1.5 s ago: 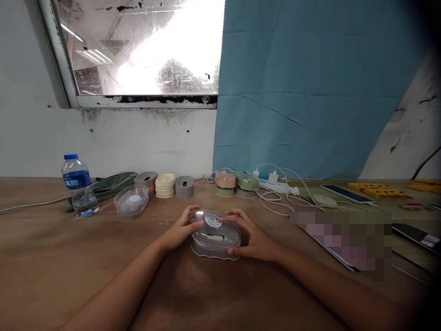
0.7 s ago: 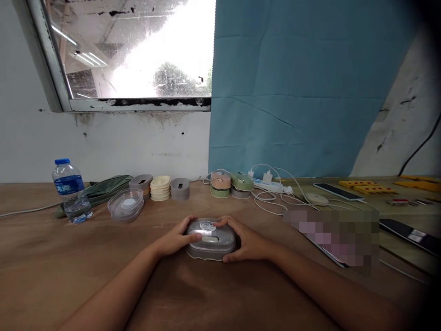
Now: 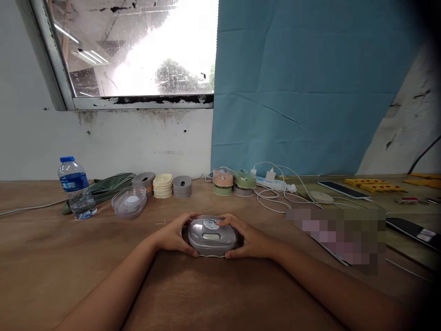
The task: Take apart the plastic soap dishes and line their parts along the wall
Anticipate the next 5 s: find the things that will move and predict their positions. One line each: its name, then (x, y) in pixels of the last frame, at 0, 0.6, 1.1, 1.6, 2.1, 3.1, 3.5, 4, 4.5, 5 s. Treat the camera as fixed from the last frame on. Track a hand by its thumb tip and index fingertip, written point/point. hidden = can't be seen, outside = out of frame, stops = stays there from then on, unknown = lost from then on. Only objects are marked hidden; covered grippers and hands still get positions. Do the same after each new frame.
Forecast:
gray soap dish with cream base: (212, 241) (213, 240) (210, 220) (202, 188) stops
clear lid with round sticker: (212, 230) (213, 229) (210, 211) (203, 181) stops
gray slotted soap dish body: (182, 182) (182, 182) (182, 182) (182, 182) (177, 181) (243, 228) (246, 226) (230, 201) (208, 230) (206, 236)
cream soap dish tray: (163, 177) (163, 177) (163, 177) (163, 177) (163, 177) (167, 179) (184, 178) (212, 236) (208, 248) (207, 253)
left hand: (193, 256)/(200, 214) (196, 253)/(201, 214) (179, 211)/(179, 206) (176, 211)/(177, 208) (175, 210)/(177, 207) (166, 186)/(167, 185) (182, 188)/(181, 184) (192, 247)/(198, 243) (182, 233)/(183, 220) (187, 244)/(193, 236)
right hand: (230, 260)/(218, 226) (229, 257)/(218, 223) (225, 234)/(213, 217) (199, 192)/(198, 187) (180, 189)/(181, 184) (270, 255)/(247, 237) (256, 253)/(244, 231) (242, 221)/(236, 209) (230, 248)/(220, 234) (232, 258)/(214, 230)

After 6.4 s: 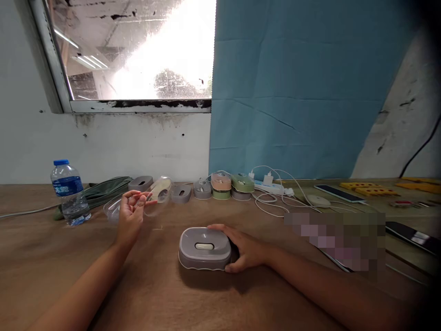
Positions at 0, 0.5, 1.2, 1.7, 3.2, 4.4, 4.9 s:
gray slotted soap dish body: (205, 248) (205, 250) (204, 252) (206, 252) (203, 184) stops
clear lid with round sticker: (153, 195) (200, 227) (204, 237) (206, 240) (203, 178) stops
gray slotted soap dish body: (181, 193) (181, 193) (181, 193) (181, 193) (178, 194) (213, 244) (213, 244)
cream soap dish tray: (161, 186) (161, 186) (161, 186) (161, 186) (161, 186) (165, 185) (188, 193)
left hand: (146, 196)/(140, 194) (179, 214)/(177, 213) (186, 244)/(191, 224) (187, 251)/(195, 227) (145, 213)/(144, 212) (166, 191)/(168, 191) (177, 210)/(183, 199)
right hand: (230, 273)/(210, 228) (223, 250)/(214, 227) (229, 262)/(214, 230) (229, 266)/(218, 237) (178, 198)/(182, 193) (241, 246)/(221, 245) (243, 235)/(225, 220)

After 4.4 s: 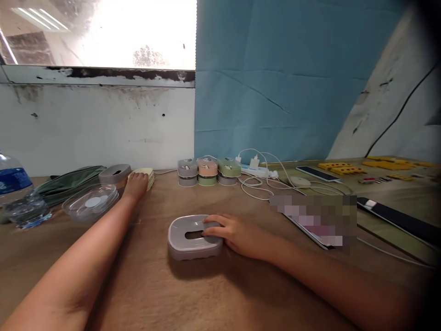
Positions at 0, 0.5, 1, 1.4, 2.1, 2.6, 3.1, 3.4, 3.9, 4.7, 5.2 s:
gray slotted soap dish body: (195, 236) (194, 237) (194, 238) (202, 217) (191, 237) (189, 240) (191, 242) (192, 241) (193, 241) (193, 242) (193, 245)
cream soap dish tray: (143, 174) (165, 183) (172, 210) (184, 239) (189, 258) (188, 262) stops
clear lid with round sticker: (91, 202) (91, 202) (91, 202) (91, 202) (91, 202) (91, 202) (91, 202) (90, 199) (95, 197) (170, 224) (179, 229)
left hand: (145, 181)/(147, 181) (152, 203)/(159, 190) (156, 226)/(168, 217) (163, 248)/(175, 246) (163, 264)/(176, 234) (162, 259)/(177, 238) (117, 204)/(121, 187) (104, 206)/(103, 196) (93, 205)/(102, 190) (157, 217)/(157, 205) (165, 242)/(167, 213)
right hand: (225, 235)/(204, 237) (228, 224)/(208, 211) (214, 263)/(205, 214) (216, 241)/(211, 206) (211, 267)/(196, 225) (218, 263)/(190, 250) (220, 274)/(194, 251) (220, 270)/(195, 249) (220, 269)/(195, 248) (217, 256)/(200, 233) (217, 258)/(198, 235)

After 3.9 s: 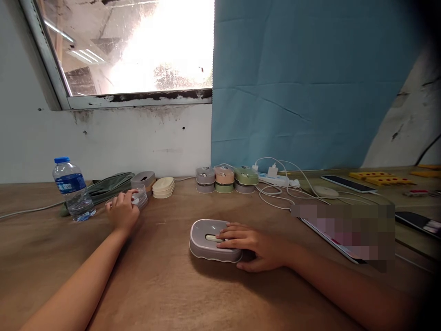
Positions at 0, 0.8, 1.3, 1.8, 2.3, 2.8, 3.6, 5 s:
gray slotted soap dish body: (215, 240) (215, 241) (216, 243) (216, 244) (216, 244) (211, 242) (186, 187) (186, 187)
clear lid with round sticker: (132, 198) (195, 223) (203, 228) (214, 231) (216, 233) (210, 230) (186, 180) (186, 180)
cream soap dish tray: (163, 184) (163, 184) (163, 184) (163, 184) (163, 184) (163, 184) (159, 185) (214, 236)
left hand: (130, 204)/(136, 193) (184, 216)/(182, 206) (191, 239)/(190, 215) (194, 235)/(195, 218) (194, 240)/(198, 225) (182, 219)/(180, 210) (153, 207)/(148, 204) (154, 179)/(150, 179)
right hand: (240, 268)/(217, 247) (238, 256)/(221, 232) (238, 258)/(219, 235) (237, 259)/(226, 236) (242, 261)/(221, 233) (235, 257)/(216, 236) (170, 190)/(170, 183) (241, 234)/(226, 234)

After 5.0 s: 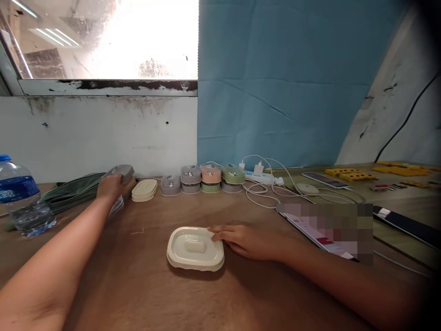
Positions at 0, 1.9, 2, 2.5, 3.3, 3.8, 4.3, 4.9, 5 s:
gray slotted soap dish body: (119, 175) (186, 242) (186, 242) (186, 242) (187, 246) (187, 247) (187, 247) (185, 244) (182, 244)
cream soap dish tray: (196, 248) (179, 270) (179, 271) (180, 271) (182, 270) (182, 269) (182, 270) (180, 266) (176, 266)
clear lid with round sticker: hidden (100, 208) (103, 208) (154, 211) (185, 227) (188, 232) (188, 233) (186, 230) (183, 230)
left hand: (130, 180)/(127, 180) (104, 215)/(113, 206) (107, 210)/(113, 200) (132, 203)/(130, 202) (169, 235)/(170, 209) (171, 237)/(175, 217) (170, 243)/(176, 218) (166, 240)/(172, 216) (162, 229)/(167, 212)
right hand: (227, 241)/(211, 242) (218, 258)/(196, 249) (218, 257)/(196, 248) (219, 256)/(197, 233) (218, 256)/(197, 236) (219, 254)/(198, 238) (219, 254)/(199, 242) (214, 258)/(193, 230) (205, 257)/(183, 230)

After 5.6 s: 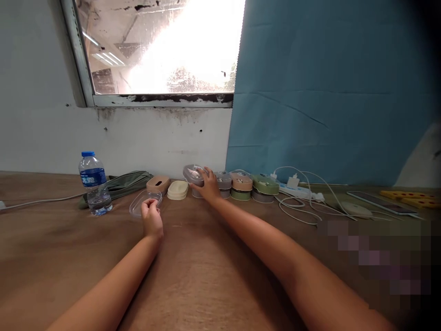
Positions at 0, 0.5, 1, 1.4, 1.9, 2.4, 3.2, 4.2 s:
gray slotted soap dish body: (195, 177) (204, 182) stops
clear lid with round sticker: (195, 171) (203, 176) stops
pink slotted soap dish body: (158, 183) (158, 183) (158, 183) (161, 182) (166, 173) (228, 217) (229, 241) (231, 241)
cream soap dish tray: (178, 188) (178, 188) (179, 178) (225, 242) (235, 248) (235, 248) (232, 259) (234, 260)
left hand: (156, 201)/(155, 201) (162, 202)/(163, 204) (159, 201)/(158, 202) (165, 184)/(163, 181) (173, 179)/(168, 178) (217, 234)/(222, 225) (205, 233)/(212, 229) (160, 216)/(160, 206)
right hand: (193, 185)/(198, 170) (183, 190)/(184, 179) (181, 190)/(180, 186) (257, 248)/(245, 248) (272, 253)/(252, 244) (272, 239)/(262, 219) (262, 264)/(244, 249) (262, 264)/(246, 252)

